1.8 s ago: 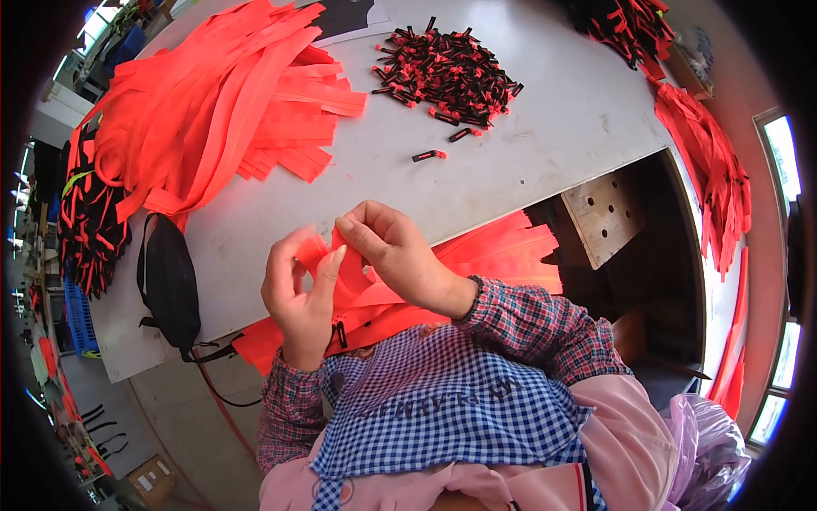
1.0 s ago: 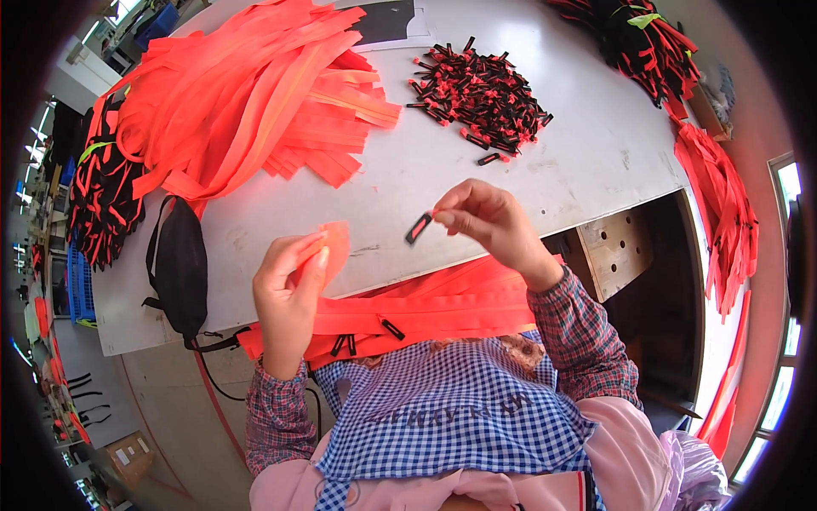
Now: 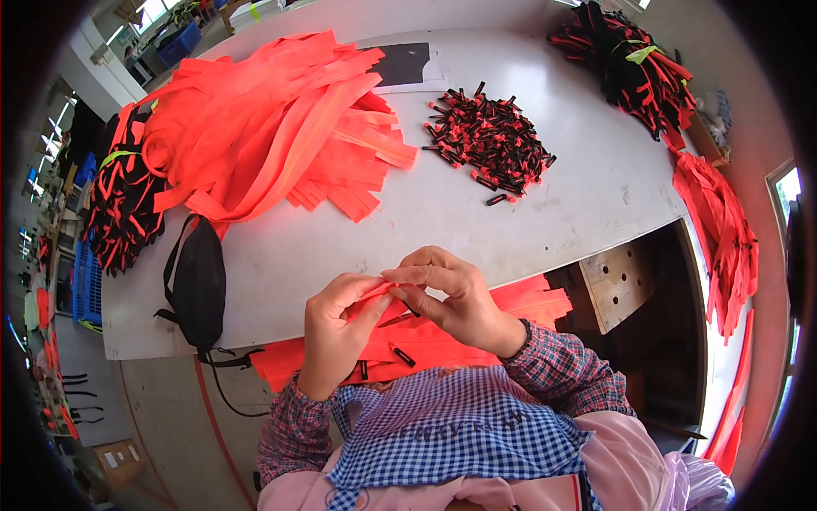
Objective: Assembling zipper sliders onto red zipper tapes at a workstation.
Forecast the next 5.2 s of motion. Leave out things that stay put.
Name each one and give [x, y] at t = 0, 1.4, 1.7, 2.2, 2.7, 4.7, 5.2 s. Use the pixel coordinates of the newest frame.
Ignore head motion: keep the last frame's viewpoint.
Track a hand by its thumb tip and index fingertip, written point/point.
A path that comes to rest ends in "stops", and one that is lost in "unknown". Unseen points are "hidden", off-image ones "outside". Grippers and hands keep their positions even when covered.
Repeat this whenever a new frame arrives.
red zipper tape: [380, 313] [398, 326] [403, 333] [402, 335] [402, 336] [412, 343] [450, 299]
red slider with black pull tab: hidden [362, 327] [359, 335] [356, 338] [357, 341] [387, 351] [387, 351]
red slider with black pull tab: [402, 355] [405, 354] [406, 355] [406, 355] [407, 355] [348, 369] [348, 369]
left hand: [385, 296]/[386, 279] [386, 323]/[389, 300] [384, 332]/[389, 312] [387, 335]/[392, 320] [387, 335]/[392, 319] [248, 312]/[254, 298] unknown
right hand: [402, 298]/[387, 274] [397, 329]/[396, 307] [395, 341]/[398, 315] [399, 344]/[398, 322] [398, 343]/[400, 322] [561, 285]/[566, 280] [511, 269]/[514, 258]

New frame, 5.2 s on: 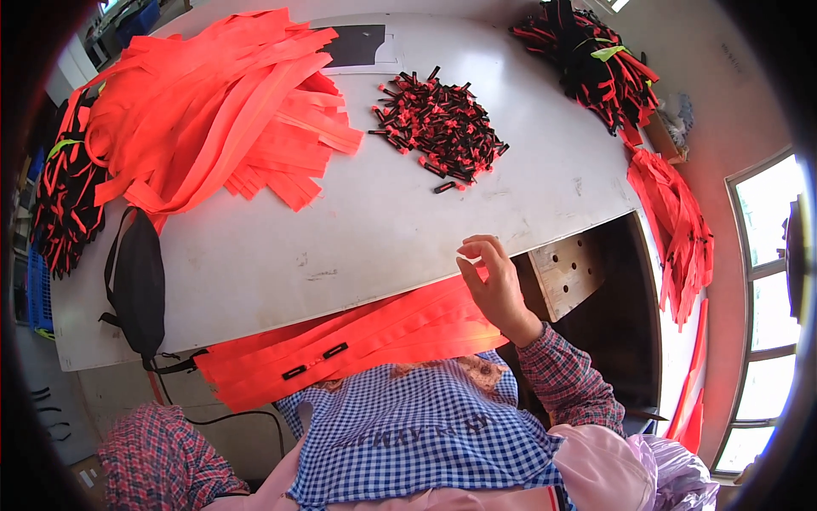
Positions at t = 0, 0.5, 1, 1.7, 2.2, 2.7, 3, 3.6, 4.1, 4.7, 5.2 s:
red zipper tape: hidden hidden hidden [255, 106] [267, 131] [300, 270] [319, 306] [235, 326] [246, 325] [317, 337] [322, 334]
red slider with black pull tab: [446, 187] [446, 187] [446, 187] [446, 187] [446, 187] [446, 187] [446, 187] [446, 187] [446, 187] [446, 187] [413, 209]
right hand: [461, 261]/[465, 249] [425, 260]/[427, 251] [421, 257]/[423, 249] [411, 260]/[412, 253] [369, 238]/[368, 230] [302, 336]/[295, 315] [341, 254]/[336, 252] [359, 263]/[357, 279] [370, 241]/[364, 250] [434, 198]/[436, 186] [418, 202]/[422, 198]

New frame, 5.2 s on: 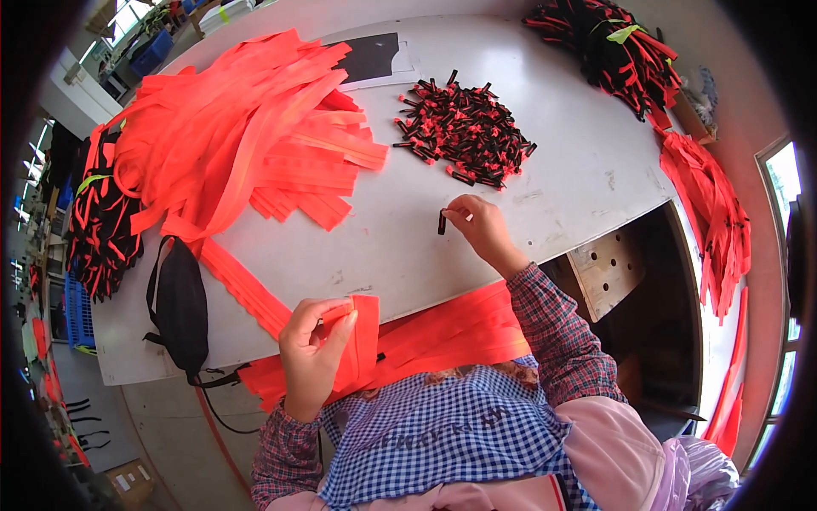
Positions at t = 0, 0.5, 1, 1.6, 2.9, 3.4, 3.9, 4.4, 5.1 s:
red zipper tape: [355, 351] [288, 329] [284, 337] [270, 327] [280, 320] [283, 325] [283, 327] [284, 329] [292, 326]
red slider with black pull tab: [443, 221] hidden hidden [265, 420] [364, 384] [376, 381] hidden hidden hidden
left hand: [352, 319]/[346, 304] [382, 320]/[382, 305] [386, 333]/[388, 317] [371, 322]/[372, 309] [371, 340]/[368, 306] [377, 352]/[380, 338] [377, 354]/[382, 340] [383, 356]/[387, 341] [397, 355]/[392, 344]
right hand: [447, 212]/[451, 208] [404, 323]/[413, 309] [391, 333]/[405, 315] [388, 323]/[378, 312] [383, 343]/[372, 323] [384, 366]/[378, 345] [385, 371]/[381, 348] [393, 367]/[387, 350] [393, 366]/[401, 347]

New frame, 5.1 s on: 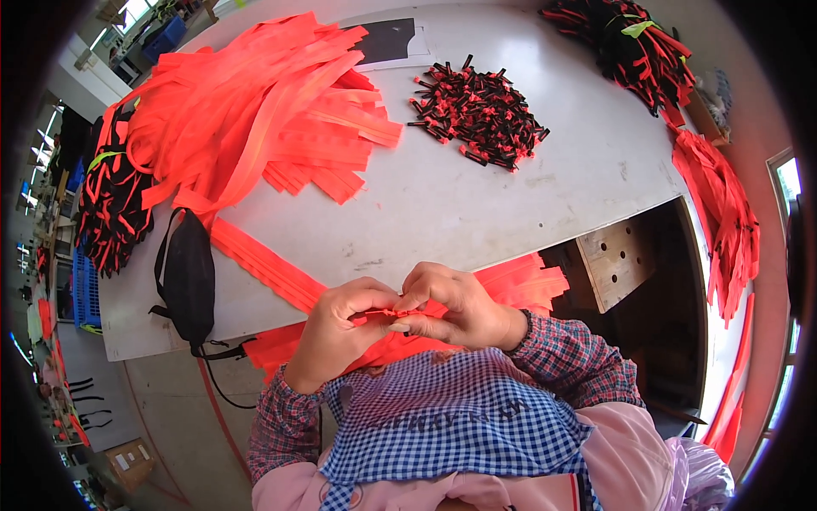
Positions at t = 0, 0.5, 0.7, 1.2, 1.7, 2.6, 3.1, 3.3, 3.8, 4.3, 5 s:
red zipper tape: [300, 289] [297, 291] [300, 289] [300, 286] [427, 263] [368, 319] [371, 309] [387, 313] [422, 300] [406, 305] [385, 312]
red slider with black pull tab: hidden hidden hidden [408, 321] [407, 325] [317, 332] [327, 324] [331, 321] [342, 313] hidden hidden
red slider with black pull tab: hidden hidden hidden hidden hidden hidden hidden hidden hidden [430, 270] [400, 280]
left hand: [404, 323]/[400, 311] [397, 323]/[401, 306] [401, 324]/[405, 307] [402, 315]/[402, 297] [402, 316]/[377, 309] [320, 272]/[311, 240] [354, 278]/[348, 258] [359, 273]/[361, 260] [335, 270]/[333, 258] [364, 268]/[365, 255] [365, 279]/[368, 265]
right hand: [400, 333]/[409, 314] [403, 335]/[406, 316] [403, 339]/[409, 320] [404, 312]/[411, 300] [555, 147]/[535, 148] [382, 261]/[377, 229] [364, 276]/[372, 281] [370, 259]/[375, 273] [459, 153]/[466, 148] [409, 256]/[401, 245] [392, 282]/[373, 253]

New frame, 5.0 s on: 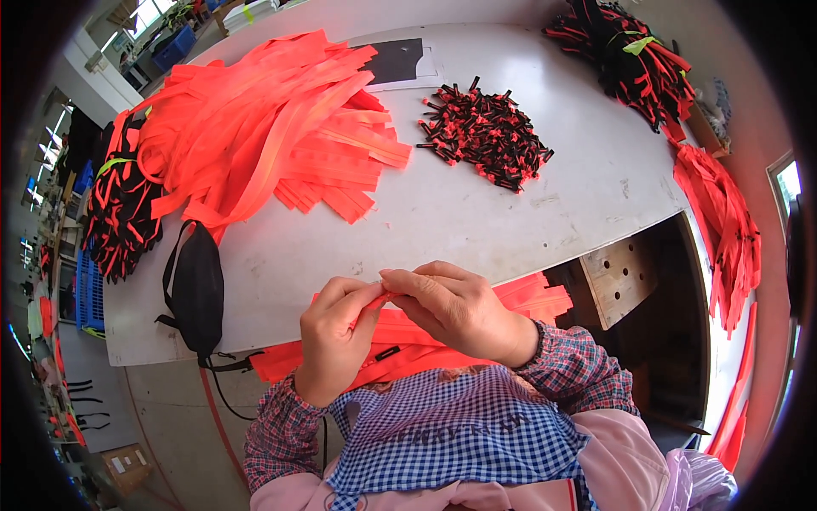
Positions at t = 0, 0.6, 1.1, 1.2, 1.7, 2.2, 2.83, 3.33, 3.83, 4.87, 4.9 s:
red zipper tape: [396, 330] [400, 332] [359, 325] [362, 330] [364, 308] [366, 333] [366, 339] [368, 333] [367, 332] [365, 316] [366, 314]
red slider with black pull tab: [410, 300] [387, 307] [375, 315] [379, 320] [401, 322] hidden hidden [388, 328] [389, 330] [392, 334] [394, 335]
left hand: [377, 298]/[380, 285] [375, 297]/[380, 282] [359, 297]/[364, 265] [364, 301]/[375, 275] [385, 318]/[385, 282] [376, 333]/[381, 319] [384, 343]/[387, 326] [384, 335]/[387, 321] [384, 331]/[385, 319] [381, 321]/[380, 311] [382, 318]/[380, 309]
right hand: [403, 301]/[386, 273] [399, 305]/[385, 291] [398, 310]/[394, 312] [398, 307]/[397, 311] [396, 314]/[385, 299] [387, 344]/[389, 322] [392, 351]/[399, 330] [393, 347]/[397, 327] [392, 346]/[398, 331] [380, 333]/[389, 316] [380, 330]/[389, 314]

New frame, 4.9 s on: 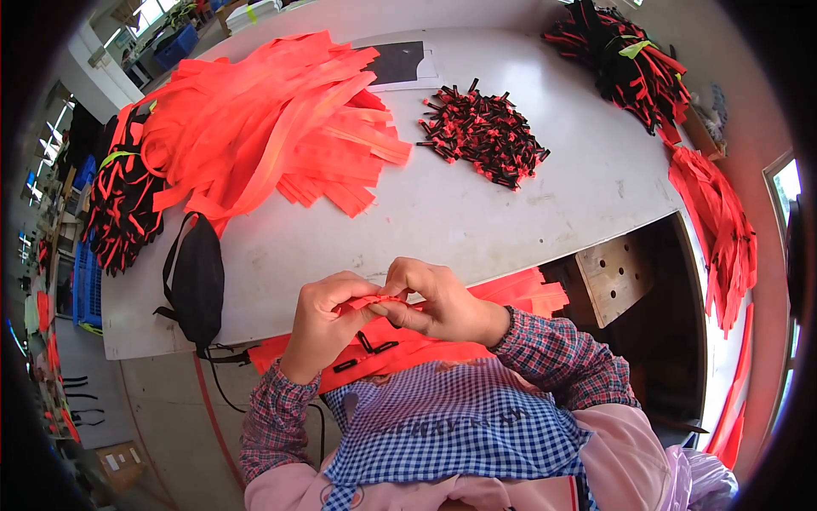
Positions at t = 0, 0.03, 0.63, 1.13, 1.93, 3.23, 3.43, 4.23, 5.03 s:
red zipper tape: [365, 304] [366, 302] [370, 310] [370, 190] [438, 332] hidden hidden hidden hidden
red slider with black pull tab: [364, 341] [364, 342] [336, 340] [296, 337] [359, 341] stops
red slider with black pull tab: [392, 321] [394, 321] [400, 308] [328, 316] [392, 344] stops
stack of red zippers with sliders: [415, 347] [415, 347] [415, 347] [415, 347] [415, 347] [444, 333] [441, 331] [433, 322] [441, 336]
left hand: [381, 305]/[380, 296] [382, 303]/[381, 294] [382, 289]/[379, 291] [298, 301]/[296, 290] [487, 365]/[487, 360] [481, 321]/[482, 317] [481, 321]/[483, 316] [483, 316]/[485, 310] [513, 342]/[518, 329]
right hand: [380, 316]/[389, 300] [380, 314]/[390, 298] [382, 277]/[380, 284] [630, 14]/outside [511, 381]/[505, 371] [486, 358]/[489, 348] [487, 349]/[489, 338] [501, 363]/[500, 354] [532, 346]/[526, 335]

